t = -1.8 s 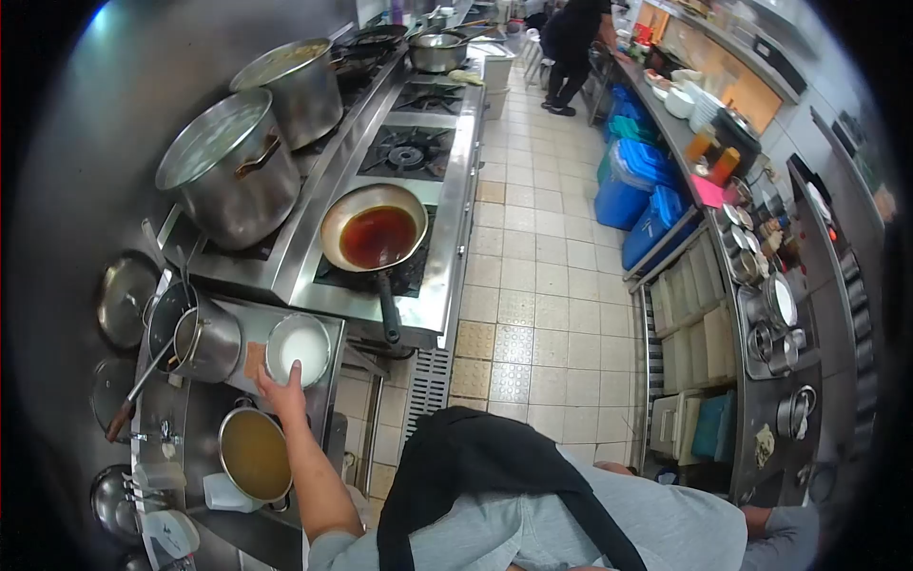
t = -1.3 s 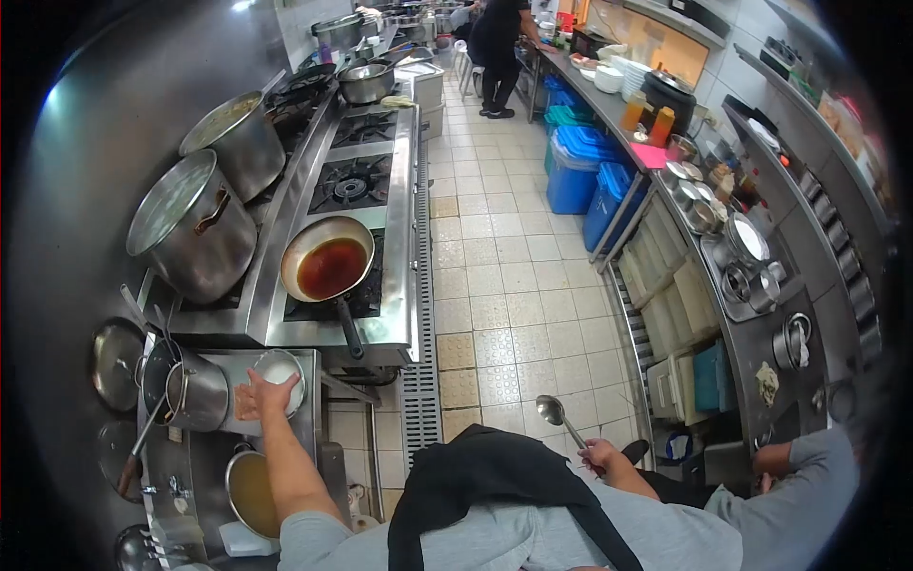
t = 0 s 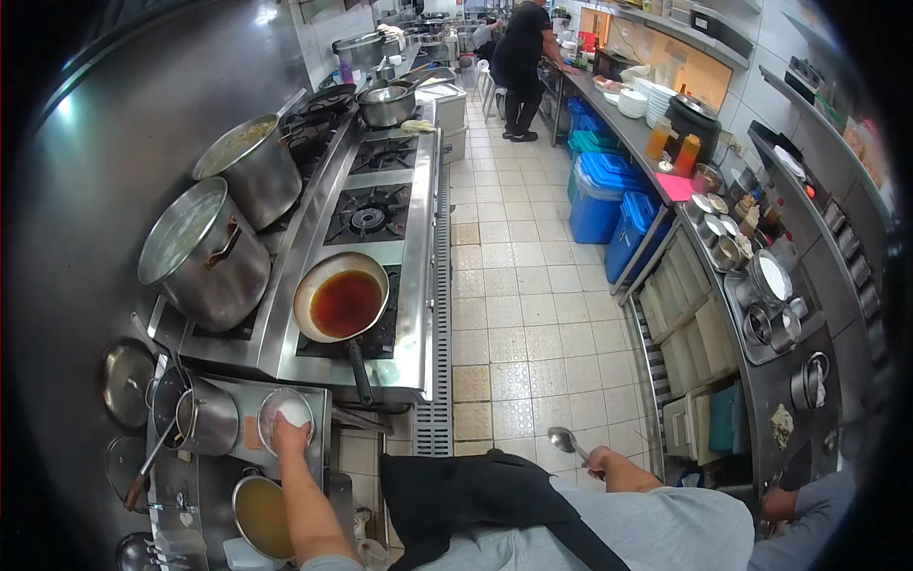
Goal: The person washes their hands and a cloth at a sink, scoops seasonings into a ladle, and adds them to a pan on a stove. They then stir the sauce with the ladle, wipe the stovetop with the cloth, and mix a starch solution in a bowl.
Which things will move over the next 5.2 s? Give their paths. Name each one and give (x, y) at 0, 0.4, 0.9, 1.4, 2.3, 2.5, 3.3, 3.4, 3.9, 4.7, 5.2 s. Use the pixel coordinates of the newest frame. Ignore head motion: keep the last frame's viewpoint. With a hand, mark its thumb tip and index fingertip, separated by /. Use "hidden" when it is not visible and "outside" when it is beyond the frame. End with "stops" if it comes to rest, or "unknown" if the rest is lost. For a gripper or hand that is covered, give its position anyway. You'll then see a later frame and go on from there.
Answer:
long steel ladle with wooden grip: (575, 448) (573, 463) (550, 443) (568, 467) (566, 456) (565, 463) (561, 458) (563, 462) (556, 454) (563, 460) (555, 450)
right hand: (580, 465)/(586, 471) (579, 478)/(584, 481) (556, 462)/(562, 467) (576, 477)/(581, 480) (570, 470)/(575, 475) (573, 474)/(578, 478) (567, 473)/(571, 477) (568, 474)/(573, 478) (564, 469)/(568, 474) (569, 472)/(573, 476) (561, 468)/(566, 474)

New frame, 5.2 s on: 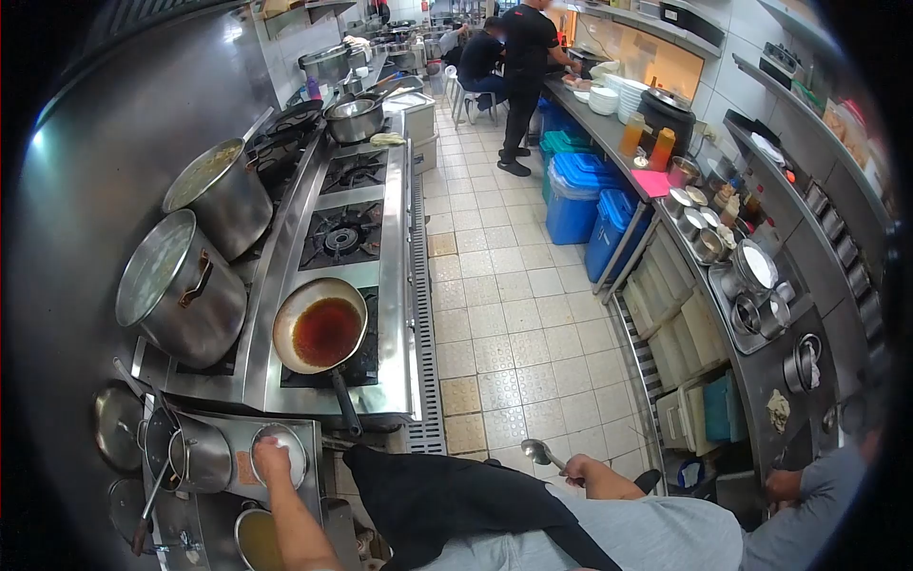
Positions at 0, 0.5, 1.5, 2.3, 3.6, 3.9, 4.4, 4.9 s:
left hand: (290, 454)/(272, 442) (295, 453)/(273, 445) (292, 453)/(276, 440) (294, 453)/(282, 441) (300, 456)/(279, 438) (300, 457)/(281, 442) (295, 454)/(287, 443) (302, 454)/(293, 446)

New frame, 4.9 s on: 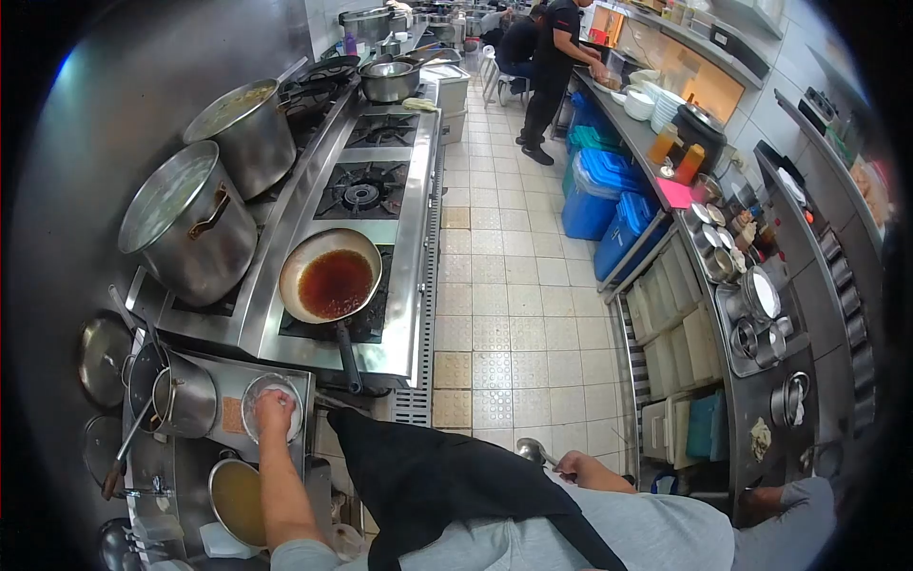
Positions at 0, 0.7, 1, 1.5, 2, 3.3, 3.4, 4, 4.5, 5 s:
long steel ladle with wooden grip: (544, 457) (543, 453) (539, 455) hidden hidden (524, 438) (523, 435) (535, 418) (545, 402) (530, 301)
left hand: (292, 407)/(284, 398) (286, 410)/(271, 395) (278, 405)/(269, 393) (287, 401)/(281, 392) (291, 408)/(275, 396) (282, 404)/(268, 394) (278, 405)/(265, 394) (290, 409)/(273, 402) (266, 413)/(262, 413) (269, 506)/(261, 506)
right hand: (552, 470)/(557, 475) (552, 469)/(558, 472) (548, 473)/(556, 477) (570, 465)/(571, 466) (562, 458)/(565, 457) (555, 464)/(566, 469) (554, 462)/(563, 466) (564, 464)/(565, 462) (555, 425)/(557, 427) (543, 358)/(544, 338)

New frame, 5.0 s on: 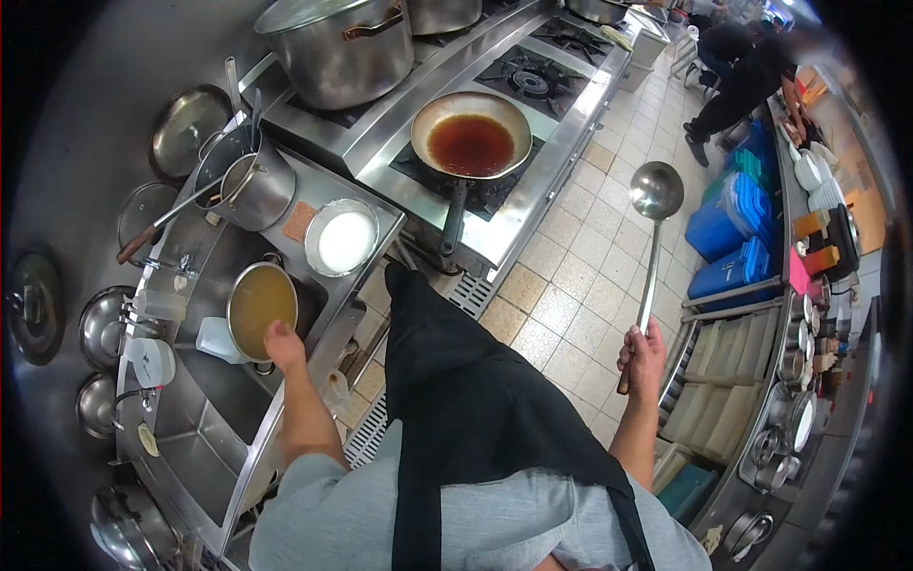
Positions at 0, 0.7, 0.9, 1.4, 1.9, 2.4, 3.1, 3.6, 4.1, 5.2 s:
long steel ladle with wooden grip: (652, 268) (536, 187) (524, 184) (499, 199) (317, 272) (318, 260) (518, 177) (516, 153) (526, 171) (371, 225)
left hand: (286, 324)/(278, 321) (291, 345)/(284, 344) (291, 345)/(285, 344) (292, 344)/(287, 341) stops
right hand: (633, 328)/(642, 311) (548, 240)/(559, 215) (531, 233)/(544, 211) (529, 223)/(526, 218) (361, 311)/(363, 282) (366, 330)/(370, 287) (531, 221)/(536, 205) (543, 235)/(548, 202) (548, 242)/(556, 204) (407, 275)/(407, 243)

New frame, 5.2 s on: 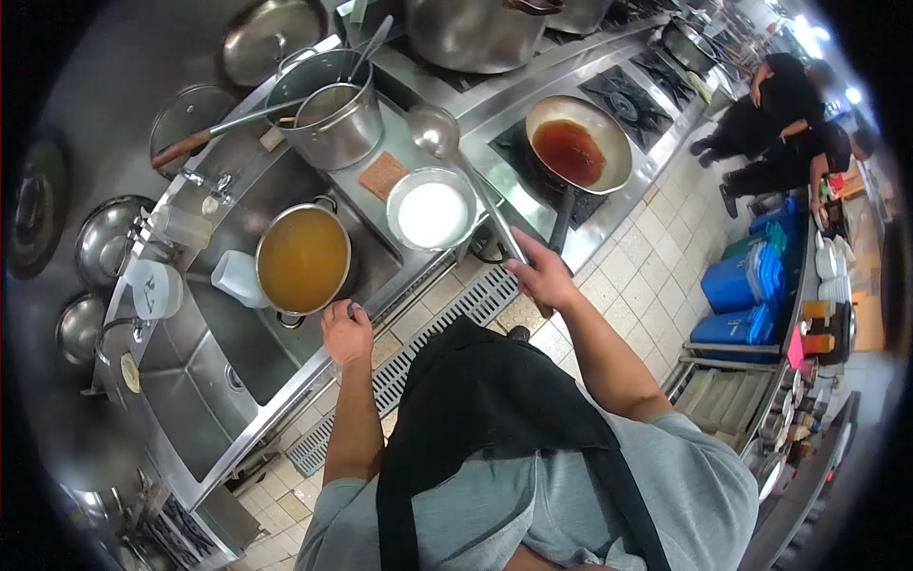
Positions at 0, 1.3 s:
right hand: (512, 266)/(514, 234) (604, 336)/(597, 331)

